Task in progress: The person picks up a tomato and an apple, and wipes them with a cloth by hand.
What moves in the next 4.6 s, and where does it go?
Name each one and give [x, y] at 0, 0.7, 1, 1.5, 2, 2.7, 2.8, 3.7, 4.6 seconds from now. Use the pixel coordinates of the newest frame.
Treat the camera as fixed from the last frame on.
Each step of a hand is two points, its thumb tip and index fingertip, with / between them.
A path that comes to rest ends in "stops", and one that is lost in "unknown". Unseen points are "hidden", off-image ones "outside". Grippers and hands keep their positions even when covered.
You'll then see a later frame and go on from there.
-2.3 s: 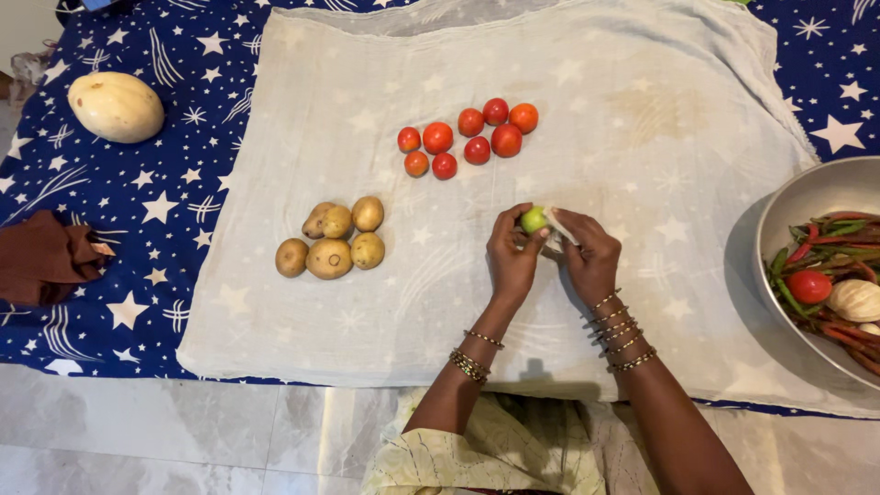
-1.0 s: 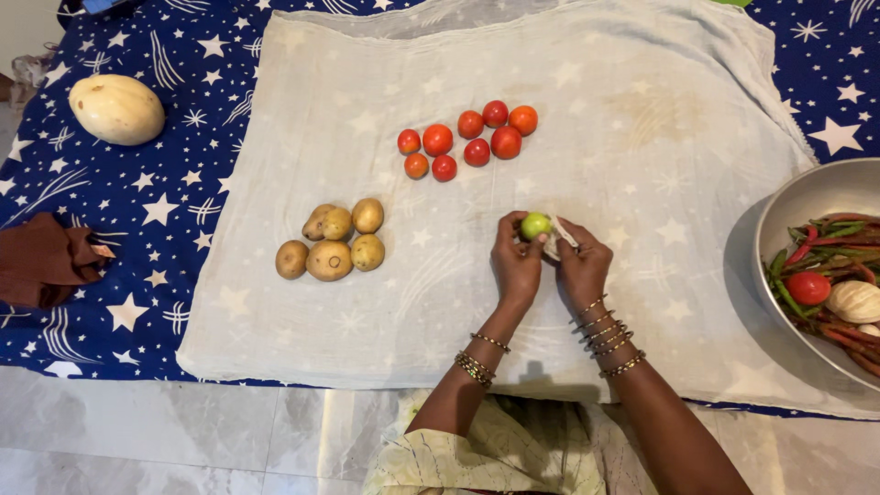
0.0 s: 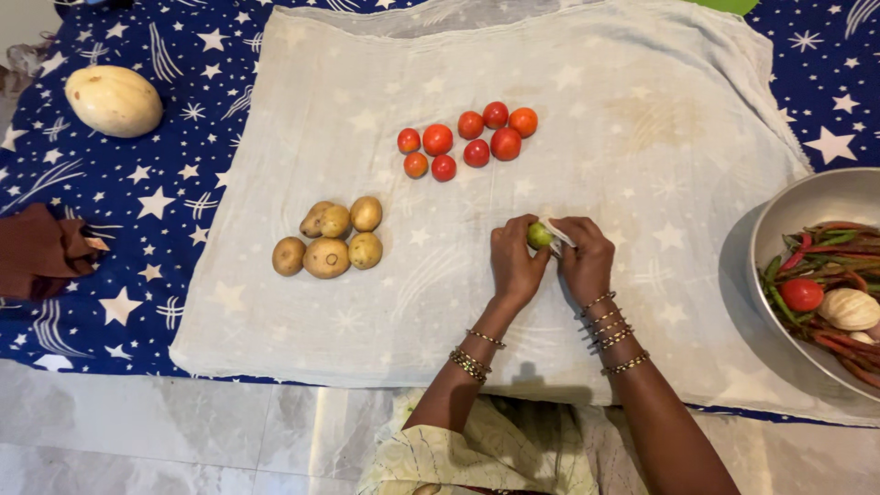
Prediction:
green tomato: [539, 235] [537, 239] [542, 239] [539, 238] [536, 242] [450, 343] [446, 350] [513, 394] [578, 425]
small white wiping cloth: [557, 235] [548, 227] [552, 228] [548, 226] [556, 235] [488, 330] [487, 329] [556, 353] [606, 366]
left hand: [547, 250]/[536, 219] [547, 249]/[535, 220] [550, 255]/[537, 220] [549, 251]/[535, 220] [551, 254]/[532, 237] [464, 323]/[456, 292] [462, 329]/[449, 297] [523, 366]/[517, 338] [597, 391]/[584, 356]
right hand: [568, 241]/[553, 220] [559, 248]/[549, 228] [567, 248]/[556, 226] [559, 243]/[548, 224] [565, 247]/[554, 220] [487, 332]/[480, 319] [486, 332]/[481, 318] [556, 358]/[554, 340] [602, 367]/[600, 349]

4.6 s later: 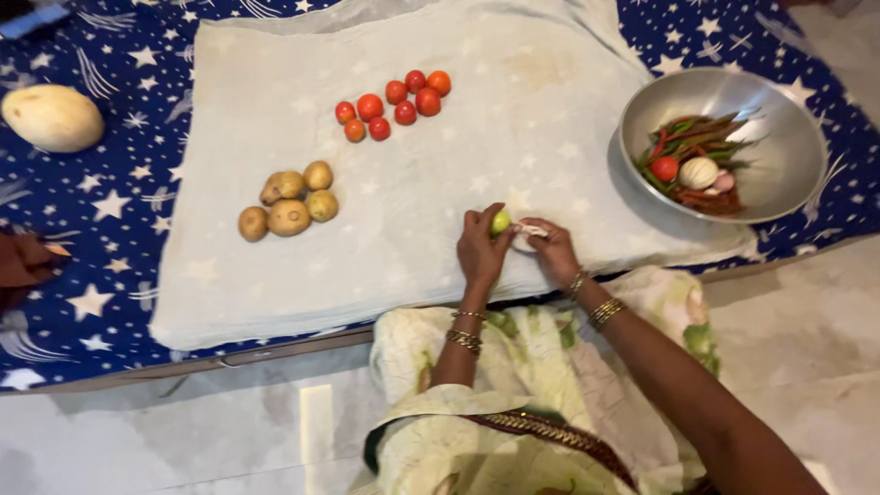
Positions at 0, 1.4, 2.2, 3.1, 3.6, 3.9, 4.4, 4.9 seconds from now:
green tomato: [499, 221] [423, 170] [339, 126] stops
red tomato: [664, 168] [664, 168] [664, 168] [676, 135] [683, 114] [506, 137] [472, 175] [456, 184]
small white wiping cloth: [527, 234] [476, 202] [477, 203] hidden hidden hidden [493, 166] [462, 166]
left hand: [516, 227]/[502, 203] [432, 163]/[415, 149] [342, 125]/[341, 113] [684, 162]/[696, 151] [673, 134]/[688, 102] [512, 161]/[507, 127] [481, 190]/[469, 164] [468, 193]/[458, 168]
right hand: [524, 235]/[519, 222] [487, 203]/[475, 201] [489, 203]/[476, 199] [478, 199]/[477, 197] [473, 191]/[475, 190] [477, 178]/[471, 189] [501, 170]/[492, 159] [479, 181]/[463, 164]

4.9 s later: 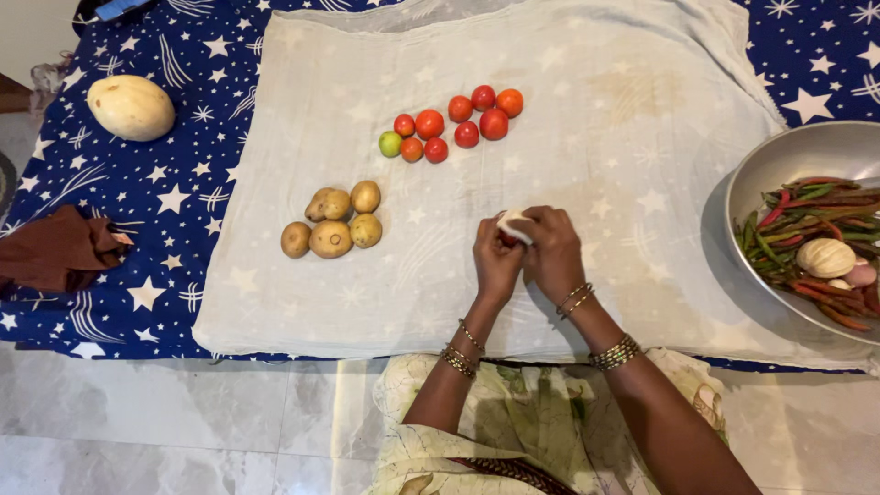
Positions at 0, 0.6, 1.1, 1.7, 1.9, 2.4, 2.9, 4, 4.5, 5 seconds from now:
red tomato: [506, 235] [505, 225] [519, 218] [530, 225] [513, 220] [530, 227] [499, 221] [528, 220] [506, 219] [514, 220]
small white wiping cloth: [513, 224] [513, 216] [536, 216] [547, 217] [529, 219] [546, 216] [513, 227] [547, 219] [522, 227] [530, 223]
left hand: [519, 246]/[511, 214] [515, 237]/[506, 202] [524, 230]/[515, 207] [532, 237]/[526, 213] [523, 230]/[513, 213] [531, 243]/[527, 209] [513, 228]/[496, 214] [527, 239]/[523, 206] [519, 232]/[509, 199] [519, 235]/[510, 209]
right hand: [531, 243]/[515, 223] [522, 241]/[510, 217] [543, 224]/[534, 201] [549, 219]/[540, 203] [539, 231]/[526, 207] [552, 220]/[541, 204] [528, 238]/[512, 214] [551, 218]/[544, 203] [535, 234]/[520, 210] [541, 228]/[527, 203]

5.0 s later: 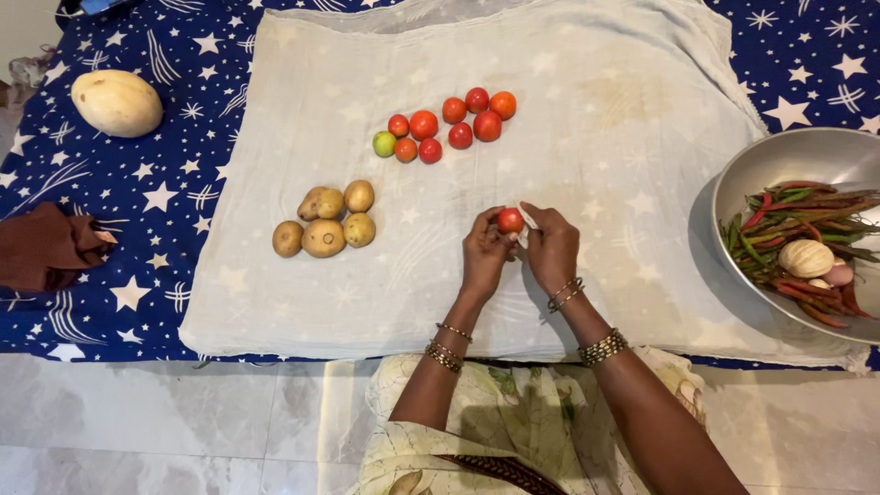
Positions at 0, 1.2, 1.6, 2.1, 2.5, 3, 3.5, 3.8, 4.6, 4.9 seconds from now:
red tomato: [510, 220] [519, 235] [495, 218] [516, 222] [510, 220] [502, 217] [514, 222] [500, 217] [513, 222] [517, 224]
small white wiping cloth: [527, 223] [520, 221] [510, 228] [533, 218] [511, 214] [522, 231] [532, 224] [518, 224] [509, 213] [537, 219]
left hand: [515, 234]/[506, 209] [525, 249]/[520, 222] [504, 227]/[493, 210] [519, 236]/[513, 207] [505, 236]/[504, 204] [510, 230]/[495, 208] [522, 238]/[508, 213] [510, 227]/[495, 200] [505, 238]/[504, 208] [525, 239]/[513, 215]
right hand: [537, 228]/[523, 203] [532, 233]/[522, 217] [517, 243]/[513, 214] [543, 223]/[532, 204] [516, 240]/[509, 213] [529, 233]/[522, 210] [536, 229]/[527, 208] [530, 233]/[518, 206] [516, 243]/[508, 214] [544, 223]/[534, 207]

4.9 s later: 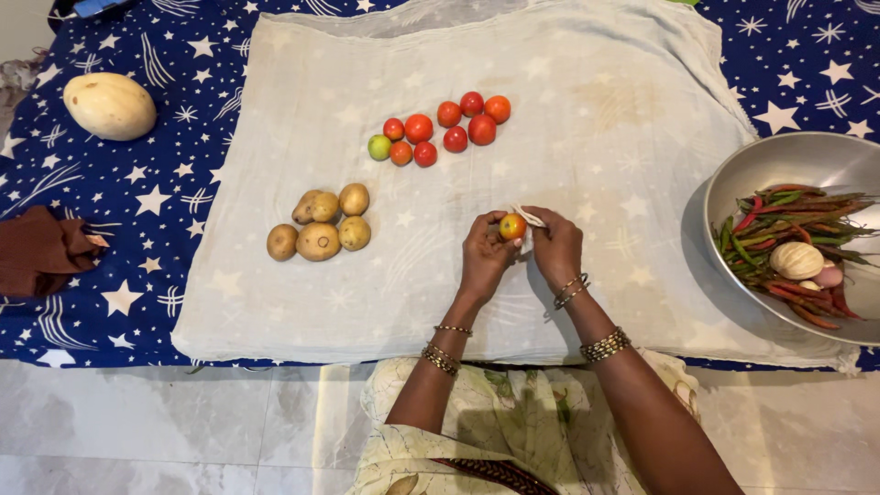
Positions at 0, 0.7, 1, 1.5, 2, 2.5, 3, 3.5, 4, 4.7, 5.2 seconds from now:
red tomato: [512, 227] [510, 221] [500, 223] [489, 217] [481, 216] [488, 218] [500, 221] [486, 218] [482, 212] [498, 222] [490, 220]
small white wiping cloth: [531, 221] [528, 221] [517, 225] [514, 231] [493, 233] [499, 217] [518, 225] [527, 215] [494, 224] [509, 219] [512, 231]
left hand: [519, 241]/[507, 217] [507, 232]/[503, 209] [508, 236]/[496, 216] [484, 221]/[485, 203] [481, 217]/[476, 214] [486, 219]/[495, 202] [504, 230]/[499, 203] [478, 218]/[489, 209] [470, 217]/[478, 204] [481, 218]/[499, 208] [477, 217]/[491, 205]
right hand: [538, 226]/[528, 209] [539, 223]/[530, 202] [530, 234]/[516, 211] [525, 233]/[517, 213] [506, 248]/[493, 224] [508, 241]/[500, 215] [528, 233]/[518, 212] [541, 226]/[528, 206] [499, 250]/[486, 228] [525, 235]/[510, 211] [522, 239]/[510, 222]

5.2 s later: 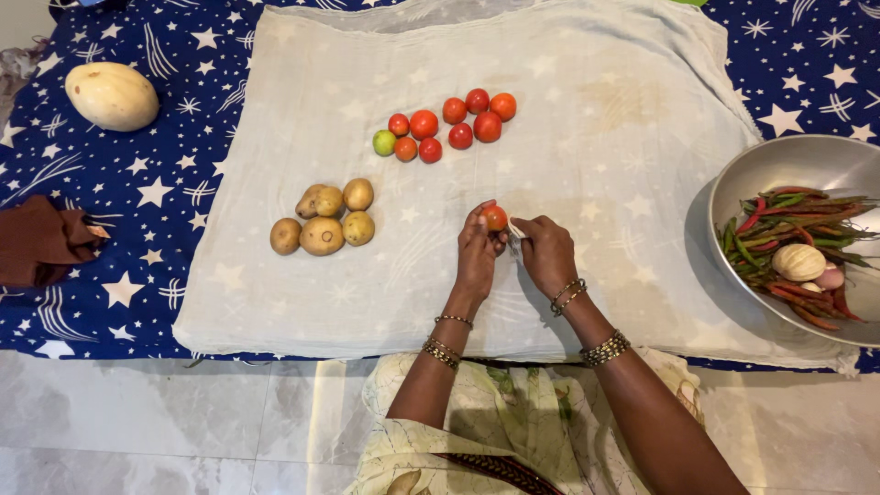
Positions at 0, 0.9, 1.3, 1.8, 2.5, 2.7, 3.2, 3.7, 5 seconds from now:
small white wiping cloth: [516, 230] [515, 235] [515, 235] [516, 236] [516, 234] [516, 228] [509, 222] [496, 230] [510, 231]
left hand: [481, 216]/[495, 203] [490, 221]/[497, 206] [491, 221]/[499, 206] [490, 217]/[502, 211] [486, 218]/[500, 205] [483, 215]/[494, 205] [502, 222]/[505, 209] [473, 218]/[491, 214] [507, 235]/[495, 208]
right hand: [526, 238]/[514, 221] [527, 242]/[513, 223] [527, 242]/[513, 224] [527, 243]/[513, 225] [528, 241]/[515, 223] [527, 236]/[516, 219] [529, 235]/[510, 210] [508, 250]/[496, 227] [526, 241]/[509, 223]

